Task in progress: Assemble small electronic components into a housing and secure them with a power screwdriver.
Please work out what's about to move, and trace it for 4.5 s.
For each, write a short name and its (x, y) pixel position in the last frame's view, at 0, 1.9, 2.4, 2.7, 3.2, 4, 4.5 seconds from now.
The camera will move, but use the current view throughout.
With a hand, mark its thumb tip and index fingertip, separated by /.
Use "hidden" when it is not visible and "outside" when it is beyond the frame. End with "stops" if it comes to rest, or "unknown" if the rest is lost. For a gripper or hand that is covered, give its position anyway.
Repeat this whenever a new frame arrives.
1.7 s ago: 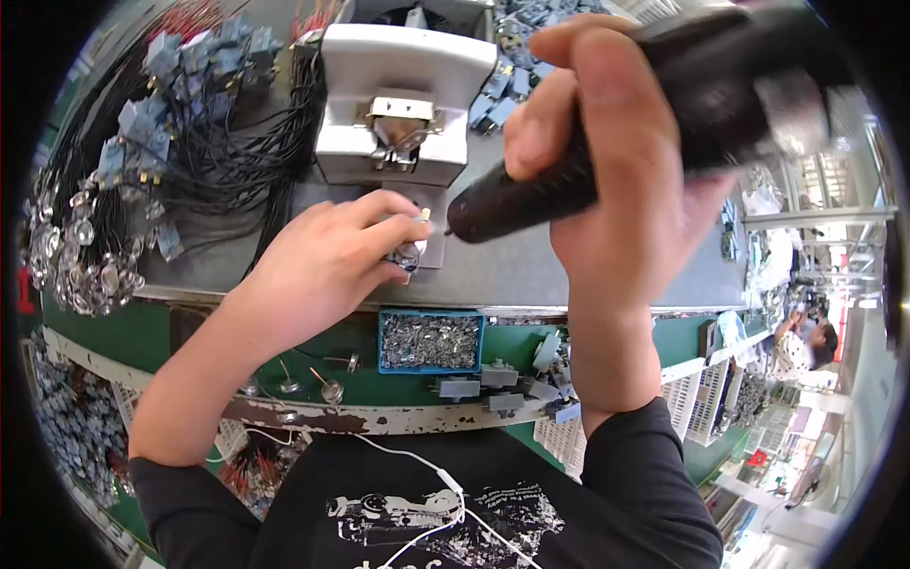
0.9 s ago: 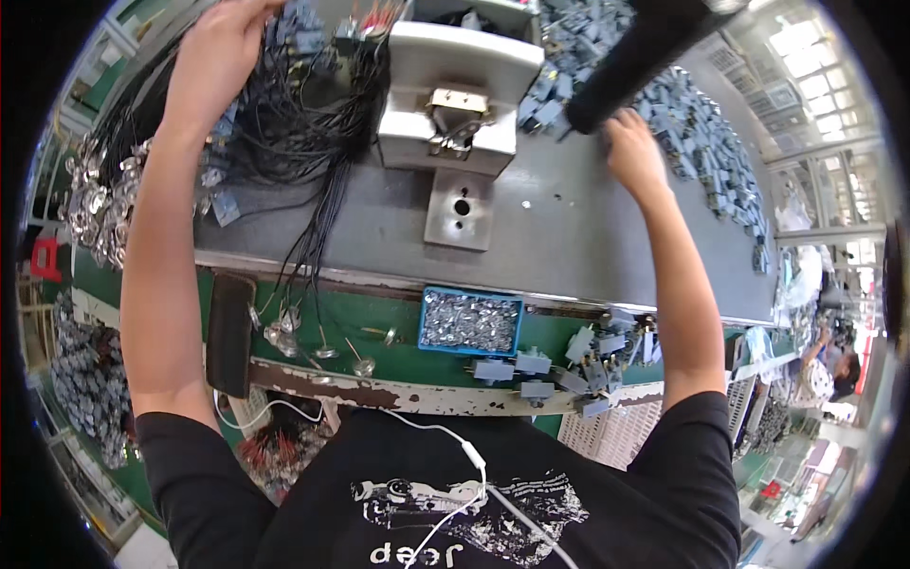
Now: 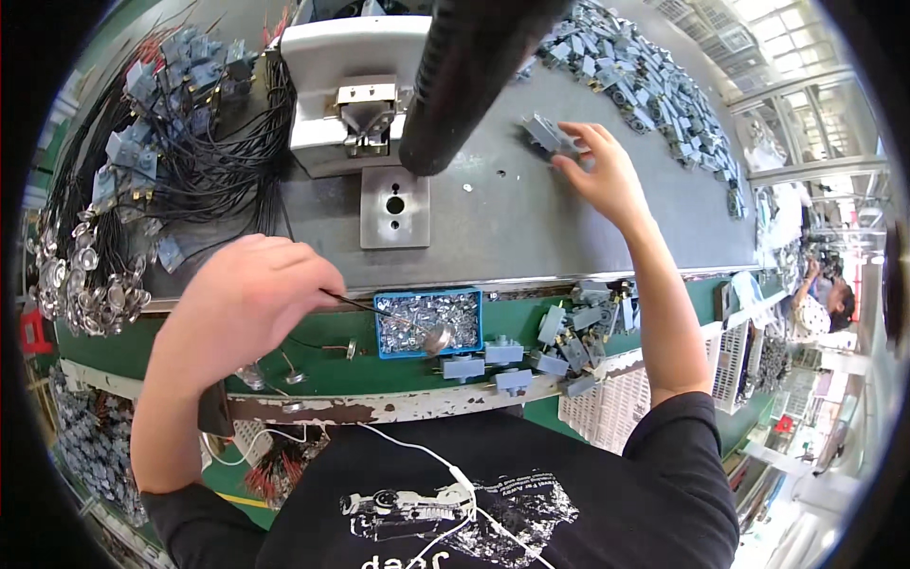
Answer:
black power screwdriver: (476, 50) (476, 50) (476, 50) (476, 50) (476, 50) (476, 50) (521, 48)
blue-gray switch housing: (547, 137) (391, 199) stops
round metal capsule with black lead: (437, 339) (486, 221) (441, 215) (472, 213) (454, 268) (404, 214) (400, 208)
left hand: (315, 306)/(321, 289) (361, 257)/(378, 235) (349, 244)/(360, 225) (391, 272)/(393, 254) (367, 273)/(386, 262) (372, 252)/(380, 211) (382, 232)/(386, 201)
right hand: (560, 158)/(560, 125) (457, 250)/(452, 197) (436, 215)/(415, 178) (475, 212)/(452, 176) (439, 289)/(421, 243) (445, 247)/(429, 188) outside

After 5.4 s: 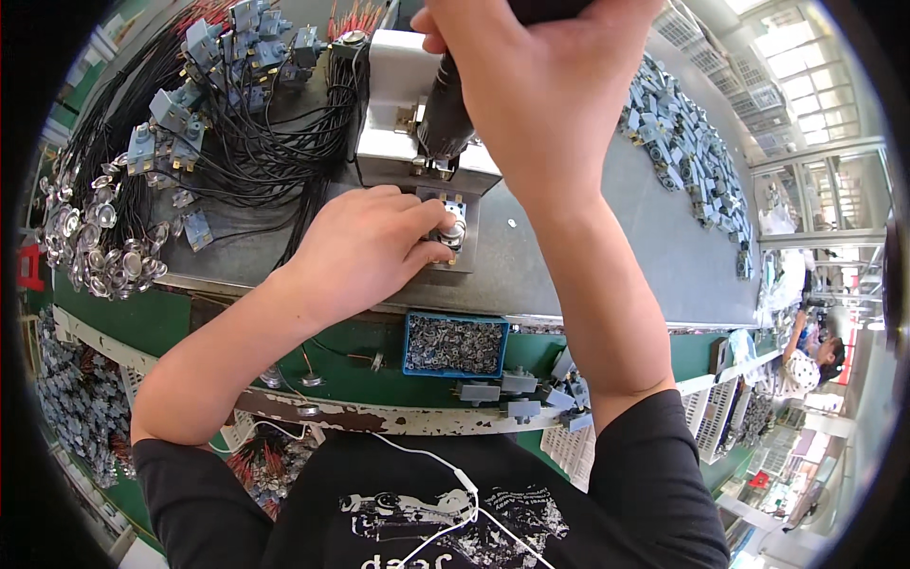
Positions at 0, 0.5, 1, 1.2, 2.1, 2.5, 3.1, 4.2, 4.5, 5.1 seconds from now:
black power screwdriver: (476, 50) (609, 85) (596, 82) (556, 76) (513, 47) (523, 46) (592, 82) (523, 105) (592, 141) (474, 53)
left hand: (444, 256)/(435, 230) (433, 253)/(432, 224) (440, 253)/(437, 227) (440, 251)/(434, 228) (439, 250)/(433, 224) (442, 255)/(435, 228) (439, 252)/(433, 228) (439, 252)/(432, 226) (438, 313)/(449, 297) (448, 367)/(456, 359)
right hand: outside (514, 12)/(570, 1) (514, 50)/(590, 18) (484, 56)/(585, 21) outside outside (499, 36)/(567, 9) (431, 48)/outside (448, 81)/(553, 15) outside

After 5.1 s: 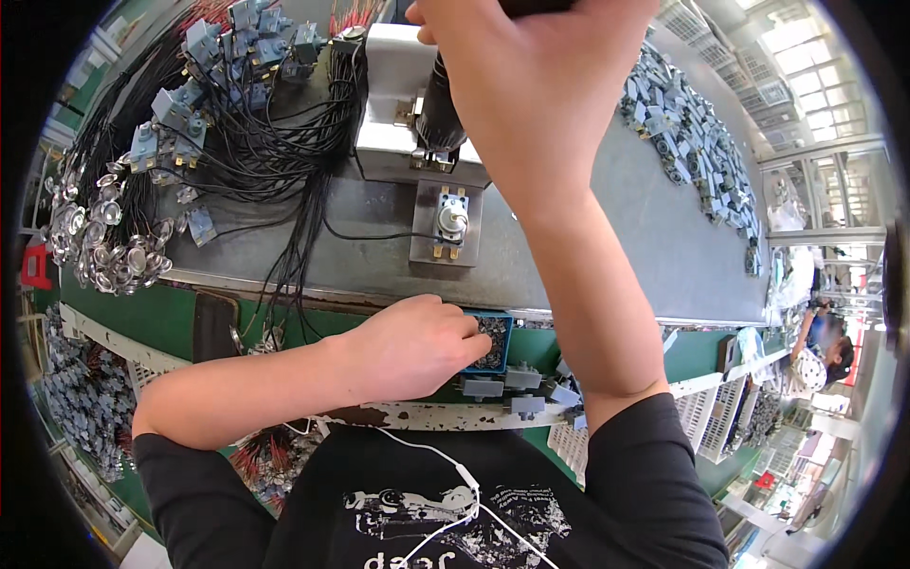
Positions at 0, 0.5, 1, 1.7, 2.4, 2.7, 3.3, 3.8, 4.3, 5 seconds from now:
black power screwdriver: (469, 43) (643, 106) (649, 137) (604, 124) (628, 95) (623, 40) stops
blue-gray switch housing: (451, 220) (451, 220) (451, 220) (447, 233) (443, 245) hidden hidden hidden hidden hidden
round metal capsule with black lead: (452, 219) (452, 219) (454, 227) (448, 238) (441, 251) hidden hidden hidden hidden hidden
blue-gray switch housing: hidden hidden hidden hidden hidden hidden hidden (560, 264) (472, 224) (454, 219)
round metal capsule with black lead: hidden hidden hidden hidden (310, 374) (310, 374) (345, 393) (386, 382) (347, 398) (453, 331)
left hand: (452, 360)/(460, 353) (438, 240)/(431, 234) (447, 241)/(441, 217) (446, 248)/(444, 205) (427, 268)/(447, 233) (217, 37)/(221, 14) (319, 340)/(319, 327) (334, 319)/(360, 310) (317, 352)/(333, 336) (424, 284)/(429, 271)
right hand: outside (536, 20)/outside (499, 84)/(565, 40) (491, 97)/(505, 78) (588, 34)/(630, 19) (666, 182)/(782, 178) (559, 165)/(557, 138) (534, 291)/(549, 229) (482, 258)/(467, 227) (467, 355)/(455, 281)

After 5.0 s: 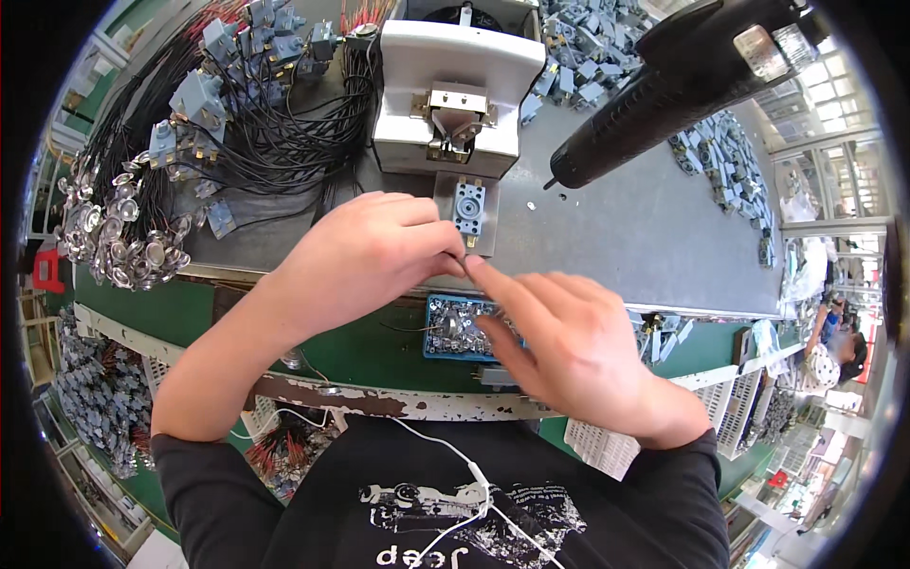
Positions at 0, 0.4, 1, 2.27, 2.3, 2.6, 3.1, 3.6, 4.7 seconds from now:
black power screwdriver: (682, 78) (682, 78) (682, 78) (682, 78) (682, 78) (682, 78) (579, 47) (493, 19) (498, 19)
round metal capsule with black lead: (471, 315) (529, 275) (499, 270) (475, 196) (476, 195) (480, 212) (480, 210) (472, 211) (468, 211)
left hand: (442, 272)/(446, 258) (429, 276)/(450, 257) (436, 268)/(455, 255) (445, 241)/(447, 207) (449, 236)/(451, 206) (446, 228)/(452, 205) (451, 227)/(452, 208) stops
right hand: (484, 342)/(473, 268) (511, 297)/(482, 259) (498, 267)/(471, 258) (609, 179)/(605, 151) (636, 172)/(631, 139) (780, 61)/(808, 57) outside outside outside

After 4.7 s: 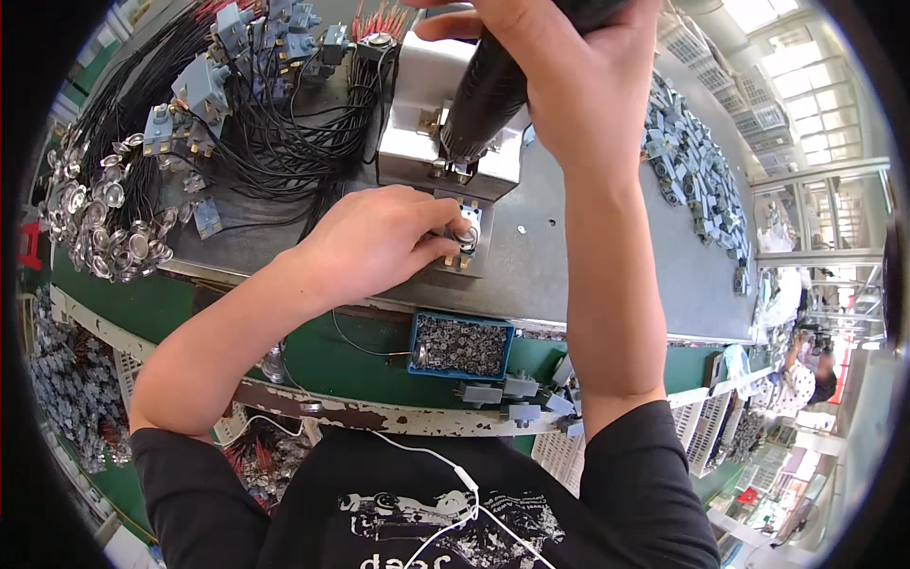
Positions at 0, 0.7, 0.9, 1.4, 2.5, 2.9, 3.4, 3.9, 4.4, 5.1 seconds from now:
black power screwdriver: (519, 50) (627, 110) (633, 113) (621, 104) (576, 100) (582, 104) (558, 106) (547, 110) (592, 152) (536, 55)
left hand: (449, 249)/(445, 230) (444, 251)/(448, 228) (446, 252)/(449, 228) (453, 250)/(450, 230) (451, 249)/(448, 224) (450, 252)/(446, 223) (456, 255)/(451, 224) (448, 251)/(454, 214) (451, 336)/(457, 326) (456, 364)/(460, 359)
right hand: outside (560, 48)/(608, 44) (581, 50)/(622, 26) (543, 43)/(596, 29) (490, 63)/(586, 19) (514, 48)/(589, 21) (495, 68)/(589, 19) (489, 60)/(589, 3) (523, 88)/(636, 41) outside

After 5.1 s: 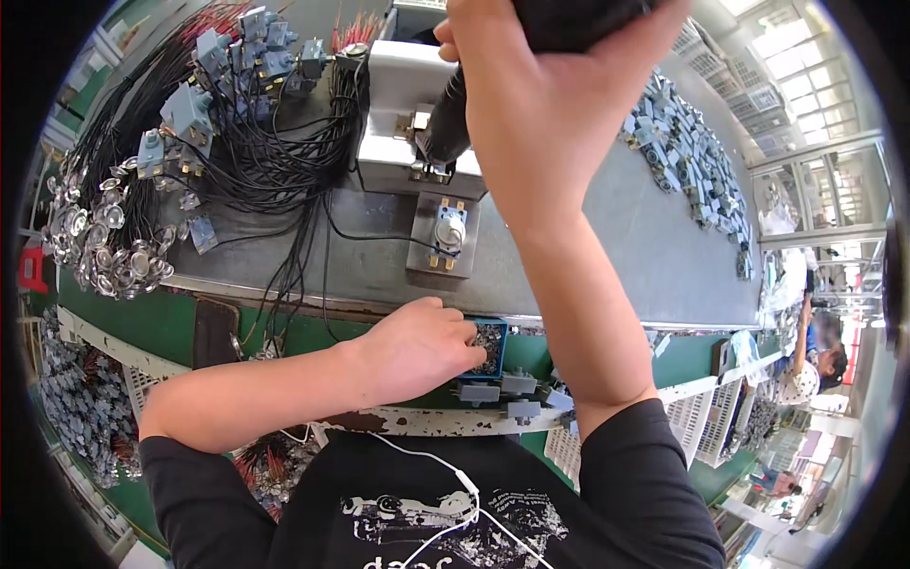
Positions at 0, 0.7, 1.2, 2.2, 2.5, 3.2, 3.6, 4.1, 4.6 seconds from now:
black power screwdriver: (505, 50) (627, 137) (657, 178) (572, 133) (579, 141) (607, 116) (517, 92) (520, 105) (542, 104)
left hand: (454, 365)/(457, 360) (426, 266)/(430, 262) (444, 255)/(436, 236) (442, 257)/(442, 213) (440, 263)/(442, 220) (440, 262)/(434, 231) (435, 263)/(432, 220) (444, 261)/(436, 221) (442, 264)/(436, 226)
right hand: outside (560, 28)/(635, 19) (546, 103)/(602, 83) (441, 137)/(466, 105) (429, 184)/(444, 142) (512, 69)/(578, 23) (428, 81)/outside (501, 36)/outside (444, 85)/(519, 38)

